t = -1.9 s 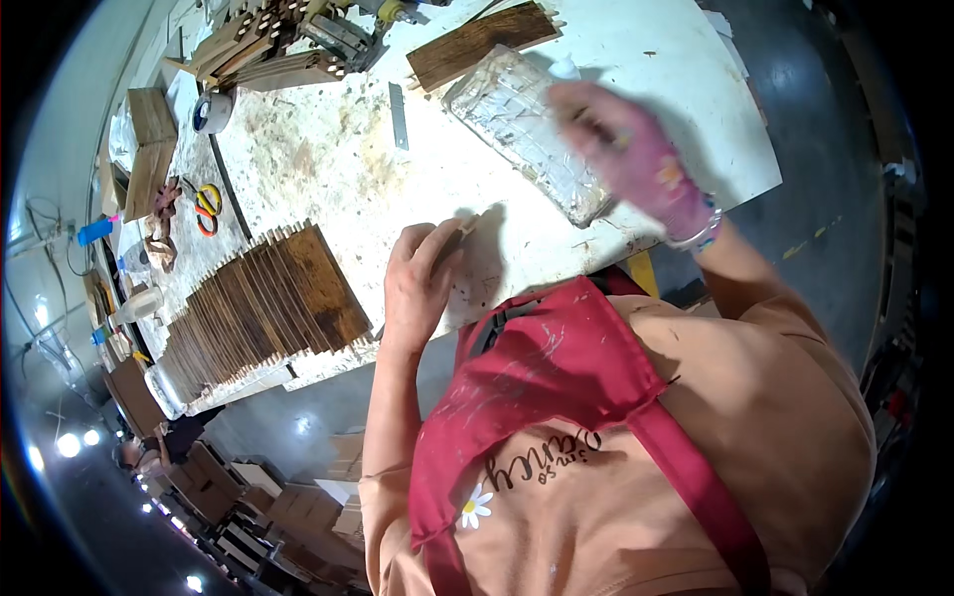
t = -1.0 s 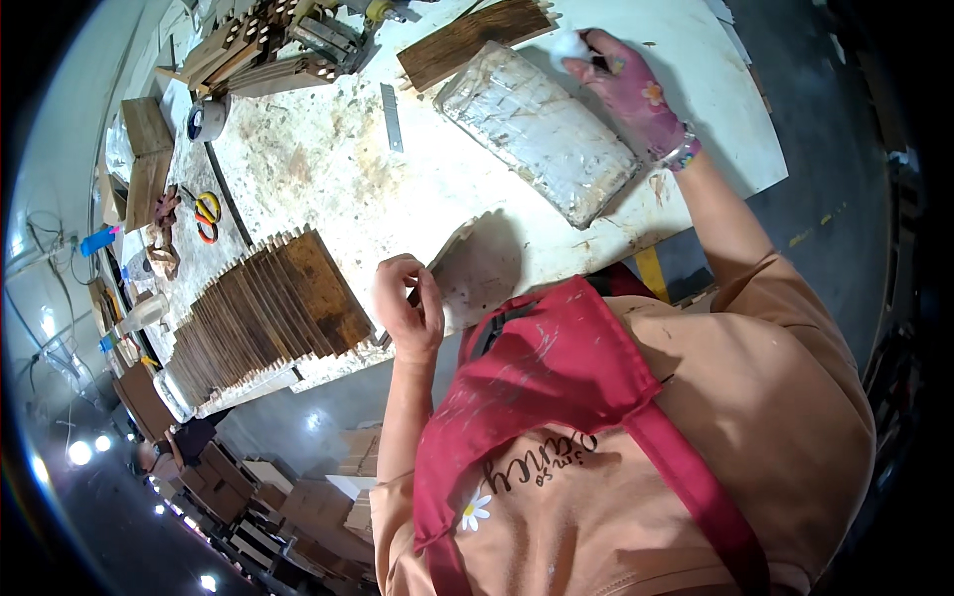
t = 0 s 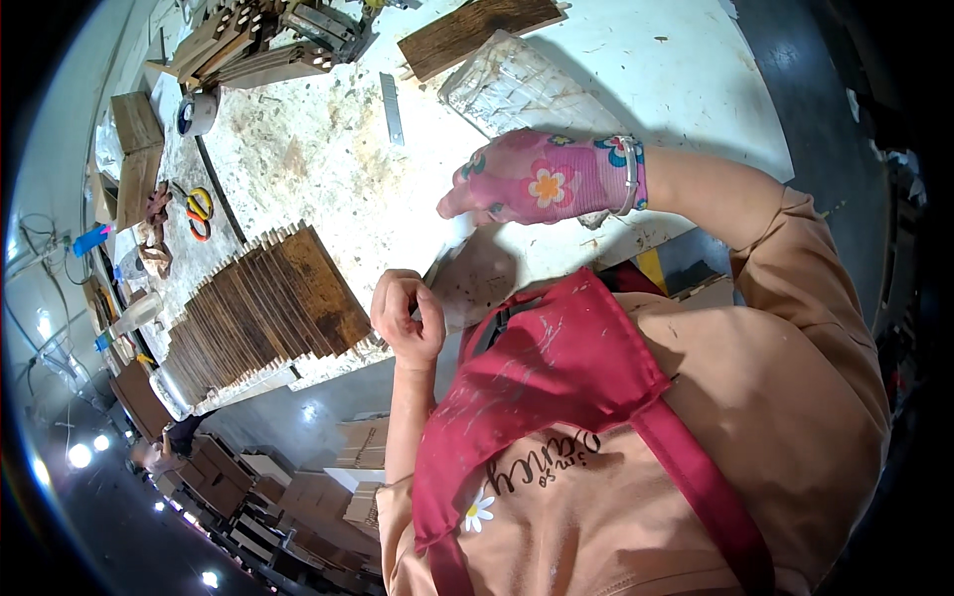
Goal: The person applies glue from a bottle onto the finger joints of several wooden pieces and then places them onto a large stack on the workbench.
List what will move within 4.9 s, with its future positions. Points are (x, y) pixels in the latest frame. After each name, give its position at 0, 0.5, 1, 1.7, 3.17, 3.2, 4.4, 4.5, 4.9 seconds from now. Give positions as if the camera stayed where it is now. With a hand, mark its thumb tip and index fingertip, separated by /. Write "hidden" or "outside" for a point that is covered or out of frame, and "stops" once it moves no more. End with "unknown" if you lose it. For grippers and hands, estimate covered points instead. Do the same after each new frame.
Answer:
right hand: (493, 206)/(447, 210) (478, 225)/(467, 214) (479, 227)/(474, 212) (486, 225)/(478, 212) (503, 212)/(488, 201) (503, 213)/(488, 201) (507, 208)/(493, 198) (500, 202)/(492, 196) (506, 203)/(502, 191)

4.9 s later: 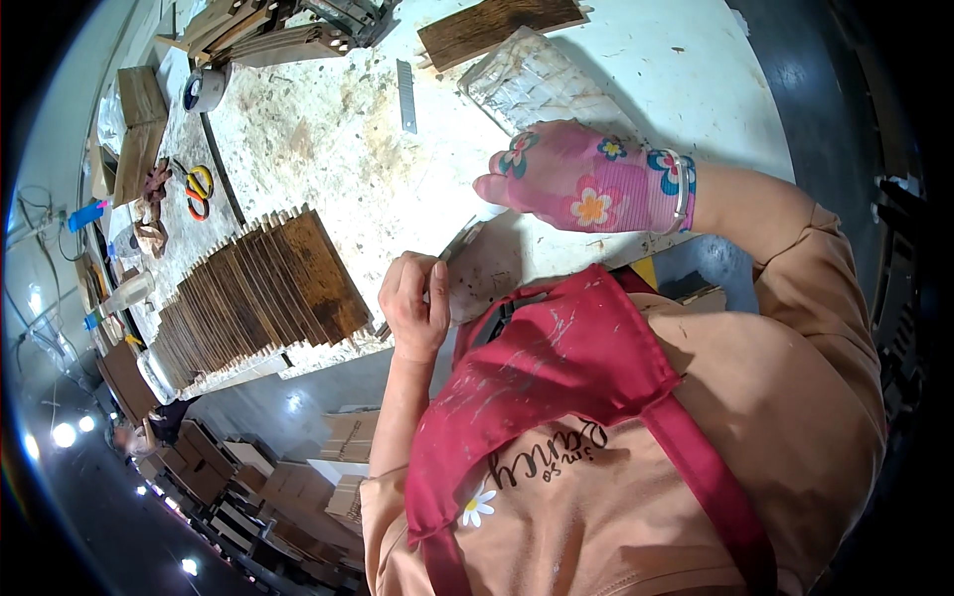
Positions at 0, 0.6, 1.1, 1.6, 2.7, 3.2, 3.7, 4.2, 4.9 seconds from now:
white plastic glue bottle: hidden (502, 168) (509, 146) (519, 125) (531, 100) (533, 102) (534, 104) (541, 98) (542, 98)
brown finger-jointed wooden slat: (435, 268) (436, 269) (434, 269) (433, 270) (427, 253) (423, 254) (422, 242) (403, 266) (338, 281)
left hand: (435, 261)/(433, 272) (441, 268)/(437, 270) (457, 268)/(454, 243) (456, 267)/(462, 234) (406, 275)/(397, 244) (407, 281)/(418, 241) (398, 285)/(424, 219) (393, 283)/(327, 248) (352, 287)/(318, 265)
right hand: (518, 198)/(515, 185) (515, 178)/(482, 152) (515, 155)/(488, 131) (522, 139)/(498, 100) (533, 121)/(506, 73) (540, 128)/(513, 73) (542, 129)/(514, 77) (539, 123)/(520, 71) (547, 121)/(526, 68)

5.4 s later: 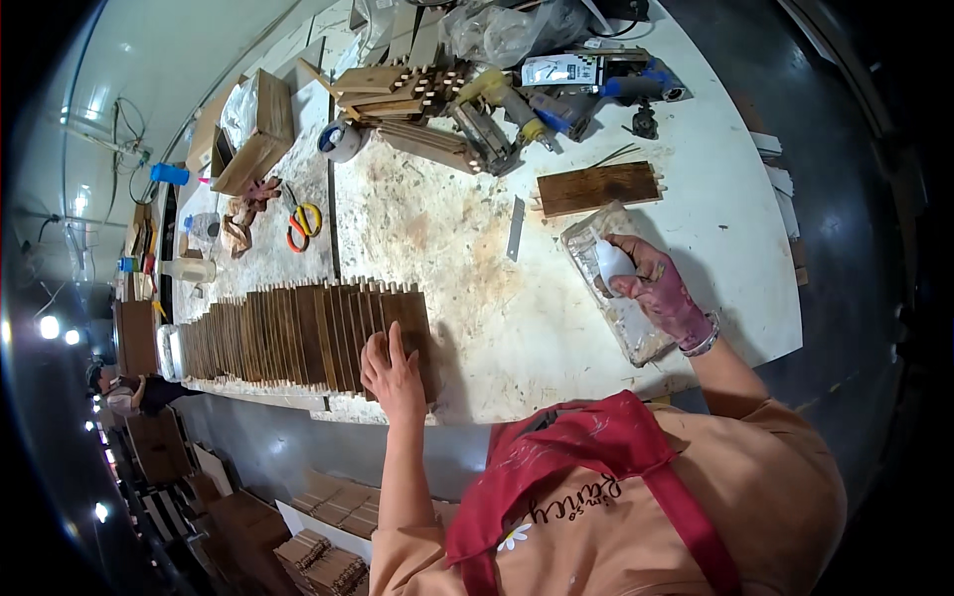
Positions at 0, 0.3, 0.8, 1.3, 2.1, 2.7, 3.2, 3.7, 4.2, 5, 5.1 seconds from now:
white plastic glue bottle: (613, 264) (616, 259) (635, 245) (640, 249) (636, 246) (640, 268) (641, 270) (635, 262) (633, 259) (642, 278) (638, 288)
small bunch of jointed wooden slats: (370, 82) (370, 82) (370, 82) (370, 82) (370, 82) (370, 80) (371, 88) (359, 75) (500, 214) stops
left hand: (407, 354)/(393, 324) (370, 305)/(377, 308) (462, 206)/(471, 224) (339, 139)/(396, 162) (354, 107)/(365, 115) (397, 105)/(418, 58) (392, 105)/(407, 80) (374, 88)/(393, 66) (498, 277)/(531, 276) (427, 23)/(431, 20) (434, 21)/(434, 17)
right hand: (612, 285)/(602, 241) (614, 279)/(605, 239) (636, 260)/(626, 227) (644, 259)/(633, 233) (634, 262)/(632, 236) (632, 289)/(638, 258) (628, 290)/(635, 256) (623, 280)/(630, 246) (620, 277)/(622, 246) (616, 288)/(632, 273) (610, 296)/(631, 281)

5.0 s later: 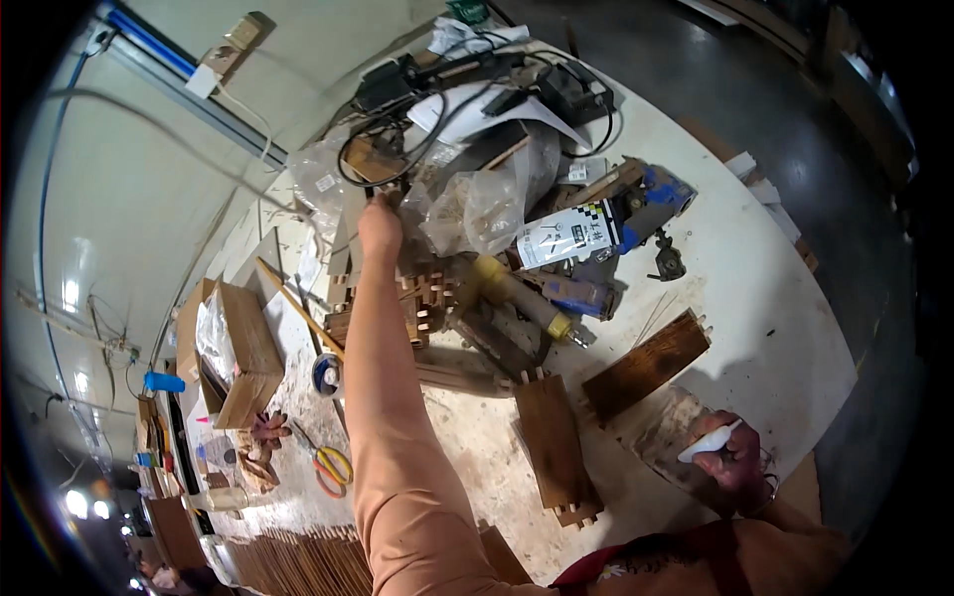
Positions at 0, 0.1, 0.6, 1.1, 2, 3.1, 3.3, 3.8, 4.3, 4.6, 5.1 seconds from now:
white plastic glue bottle: (713, 441) (711, 451) (711, 460) (705, 451) (720, 438) (756, 426) (743, 432) (725, 452) (698, 482) (675, 528) (664, 525)
brown finger-jointed wooden slat: (373, 158) (373, 158) (358, 160) (367, 220) (448, 475) (484, 424) (472, 465) (629, 515) (621, 539) (591, 566) (603, 588)
left hand: (383, 204)/(385, 198) (389, 197)/(388, 190) (361, 170)/(334, 170) (329, 264)/(311, 254) (352, 468)/(324, 423) (383, 374)/(386, 359) (411, 367)/(411, 350) (651, 486)/(628, 452) (625, 544)/(588, 523) (589, 570)/(581, 552) (620, 547)/(615, 531)
right hand: (690, 462)/(701, 440) (685, 469)/(702, 447) (685, 485)/(702, 451) (689, 470)/(697, 441) (707, 455)/(711, 420) (745, 441)/(741, 407) (734, 453)/(729, 417) (715, 475)/(707, 441) (693, 505)/(681, 473) (668, 545)/(656, 523) (660, 542)/(645, 517)

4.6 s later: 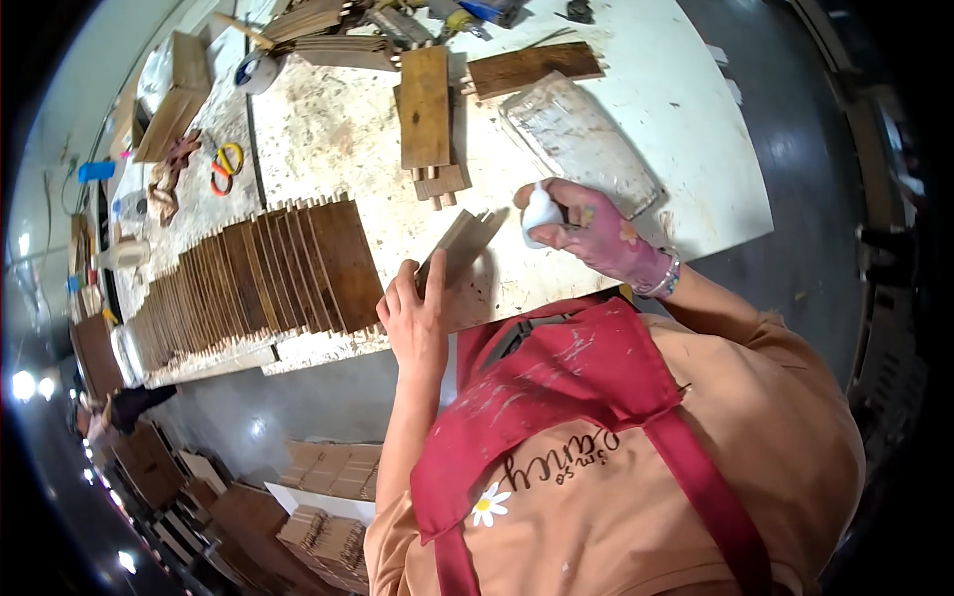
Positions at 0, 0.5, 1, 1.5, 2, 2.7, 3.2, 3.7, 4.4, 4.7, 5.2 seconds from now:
white plastic glue bottle: (540, 216) (528, 217) (517, 173) (507, 209) (509, 219) (501, 214) hidden hidden hidden hidden hidden
brown finger-jointed wooden slat: (440, 256) (444, 278) (450, 272) (452, 272) (461, 283) (454, 274) stops
left hand: (444, 299)/(435, 253) (478, 259)/(474, 225) (462, 264)/(468, 237) (456, 264)/(456, 256) (470, 275)/(474, 265) (457, 262)/(459, 256) (458, 261)/(459, 258) (458, 262)/(461, 256) (464, 263)/(464, 249) stops
right hand: (530, 235)/(518, 204) (521, 238)/(506, 198) (528, 194)/(502, 162) (525, 208)/(495, 201) (526, 215)/(497, 209) (522, 211)/(492, 202) (519, 209)/(498, 200) (521, 203)/(505, 196) (525, 205)/(511, 194) (512, 198)/(525, 194) (526, 203)/(509, 196)

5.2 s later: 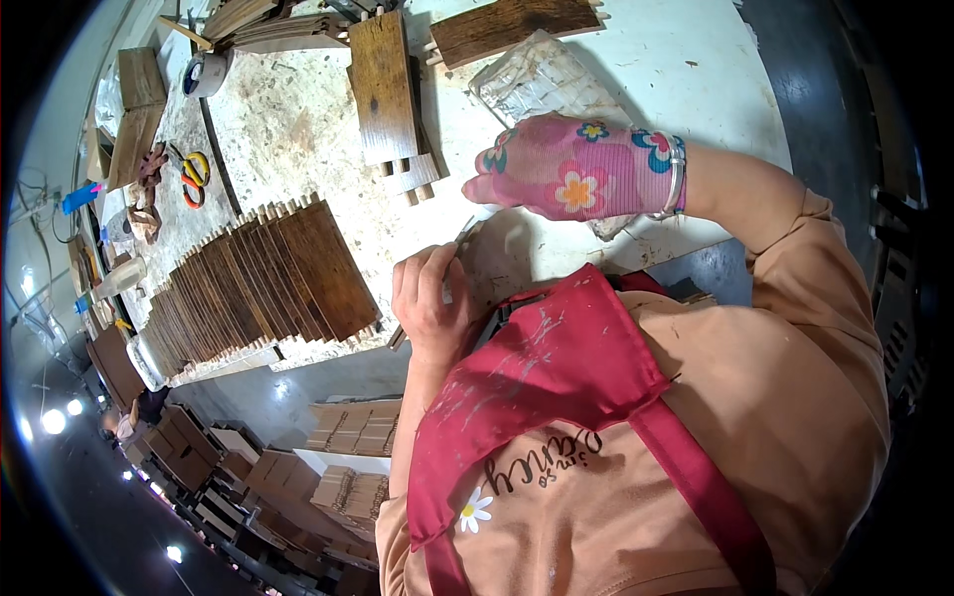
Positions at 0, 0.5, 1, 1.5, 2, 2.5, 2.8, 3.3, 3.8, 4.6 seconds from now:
white plastic glue bottle: hidden (498, 197) (495, 172) (511, 157) (519, 123) (518, 120) (516, 123) (512, 127) (517, 127) (512, 137)
left hand: (448, 265)/(450, 245) (448, 267)/(449, 247) (455, 266)/(452, 247) (454, 262)/(460, 237) (452, 260)/(461, 233) (451, 267)/(423, 236) (442, 278)/(436, 253) (432, 283)/(453, 235) (443, 284)/(453, 231) (444, 278)/(442, 245)
right hand: (514, 197)/(494, 187) (519, 193)/(482, 184) (529, 167)/(479, 159) (522, 165)/(488, 140) (526, 146)/(493, 93) (522, 149)/(489, 97) (519, 148)/(485, 100) (516, 152)/(483, 105) (518, 156)/(482, 104) (519, 166)/(483, 119)

